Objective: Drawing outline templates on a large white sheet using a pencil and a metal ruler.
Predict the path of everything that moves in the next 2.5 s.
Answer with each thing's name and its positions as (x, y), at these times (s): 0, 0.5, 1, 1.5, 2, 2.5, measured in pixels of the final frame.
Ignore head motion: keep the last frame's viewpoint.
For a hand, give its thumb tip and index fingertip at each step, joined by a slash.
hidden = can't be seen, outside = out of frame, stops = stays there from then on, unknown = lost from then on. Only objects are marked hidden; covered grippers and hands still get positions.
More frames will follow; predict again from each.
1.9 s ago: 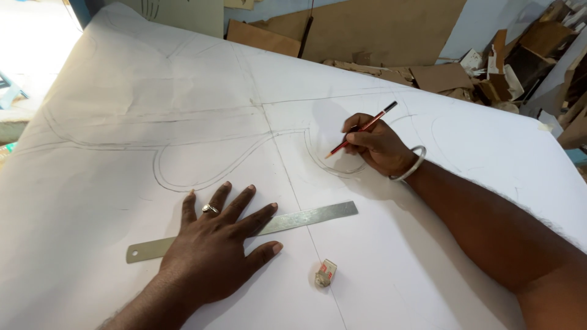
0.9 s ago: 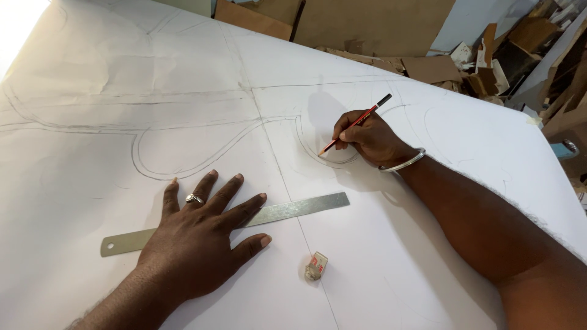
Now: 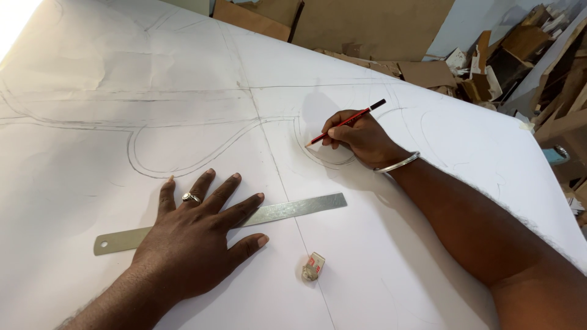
red pencil with black end: (346, 123) (345, 121) (343, 121) (342, 119) (342, 119) (366, 129)
right hand: (335, 133)/(328, 133) (333, 132)/(326, 131) (330, 130)/(323, 129) (328, 128)/(321, 127) (329, 127)/(322, 127) (353, 135)/(349, 134)

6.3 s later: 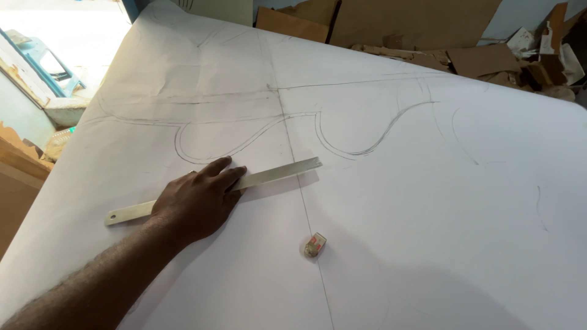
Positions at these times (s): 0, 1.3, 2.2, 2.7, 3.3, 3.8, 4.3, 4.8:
red pencil with black end: hidden (376, 154) (373, 152) (379, 152) (325, 144) (315, 142) (312, 137) (310, 141)
metal ruler: (216, 190) (217, 185) (214, 185) (214, 184) (225, 191) (227, 190) (227, 191) (228, 195)
small eraser in a worn sleeve: (315, 245) (357, 161) (356, 156) (357, 157) (310, 152) (299, 151) (296, 146) (294, 147)
left hand: (240, 191)/(240, 171) (241, 184)/(242, 165) (244, 183)/(244, 163) (244, 183)/(244, 164) (252, 200)/(256, 178) (252, 200)/(258, 179) stops

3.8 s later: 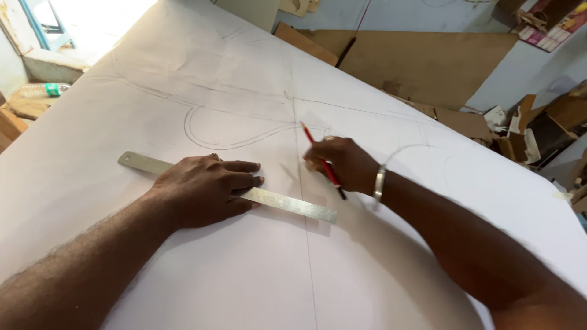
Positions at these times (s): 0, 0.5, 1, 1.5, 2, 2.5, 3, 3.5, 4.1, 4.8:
red pencil with black end: (323, 160) (319, 155) (317, 158) (359, 165) (326, 141) (327, 141) (349, 144) (329, 136) (335, 148) (321, 167)
small eraser in a worn sleeve: (311, 165) (307, 159) (307, 160) (344, 167) (317, 145) (318, 145) (333, 148) (320, 141) (323, 153) (305, 170)
right hand: (314, 168)/(316, 165) (317, 162)/(317, 160) (312, 160)/(314, 159) (343, 170)/(351, 167) (319, 147)/(322, 146) (316, 144)/(326, 143) (329, 154)/(337, 152) (318, 141)/(325, 138) (329, 152)/(330, 149) (306, 170)/(311, 166)

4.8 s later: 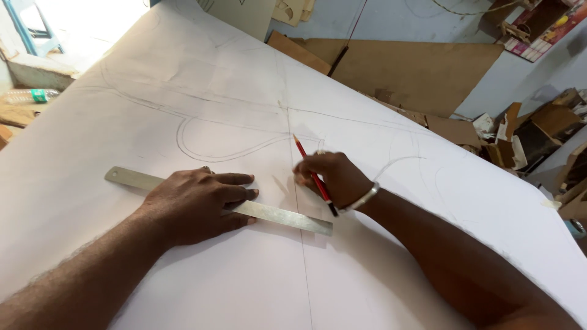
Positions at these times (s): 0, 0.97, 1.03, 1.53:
red pencil with black end: (316, 176) (423, 231) (427, 235) (553, 231)
metal ruler: (218, 201) (248, 216) stops
small eraser in a worn sleeve: (300, 179) (395, 227) (399, 232) (512, 206)
left hand: (248, 221)/(254, 197) (290, 201)/(282, 170) (295, 182)/(281, 149) (349, 198)/(334, 166)
right hand: (301, 179)/(306, 175) (398, 231)/(403, 230) (402, 234)/(407, 232) (520, 217)/(526, 219)

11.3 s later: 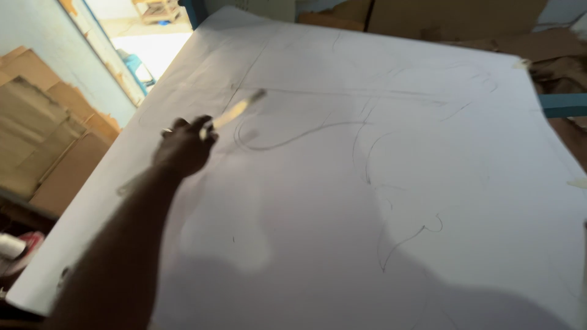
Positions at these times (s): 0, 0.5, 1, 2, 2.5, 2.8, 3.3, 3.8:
red pencil with black end: hidden hidden (418, 167) (297, 150) (289, 153) (292, 156) (254, 182) (211, 248)
metal ruler: (193, 141) (215, 126) (234, 116) (267, 109) (270, 107) (269, 106) (265, 112) (256, 127)
left hand: (213, 133)/(207, 118) (248, 123)/(241, 107) (245, 121)/(237, 98) (268, 111)/(275, 100) (270, 113)/(273, 98) (270, 112)/(272, 97) (269, 113)/(271, 98) (259, 124)/(264, 114)

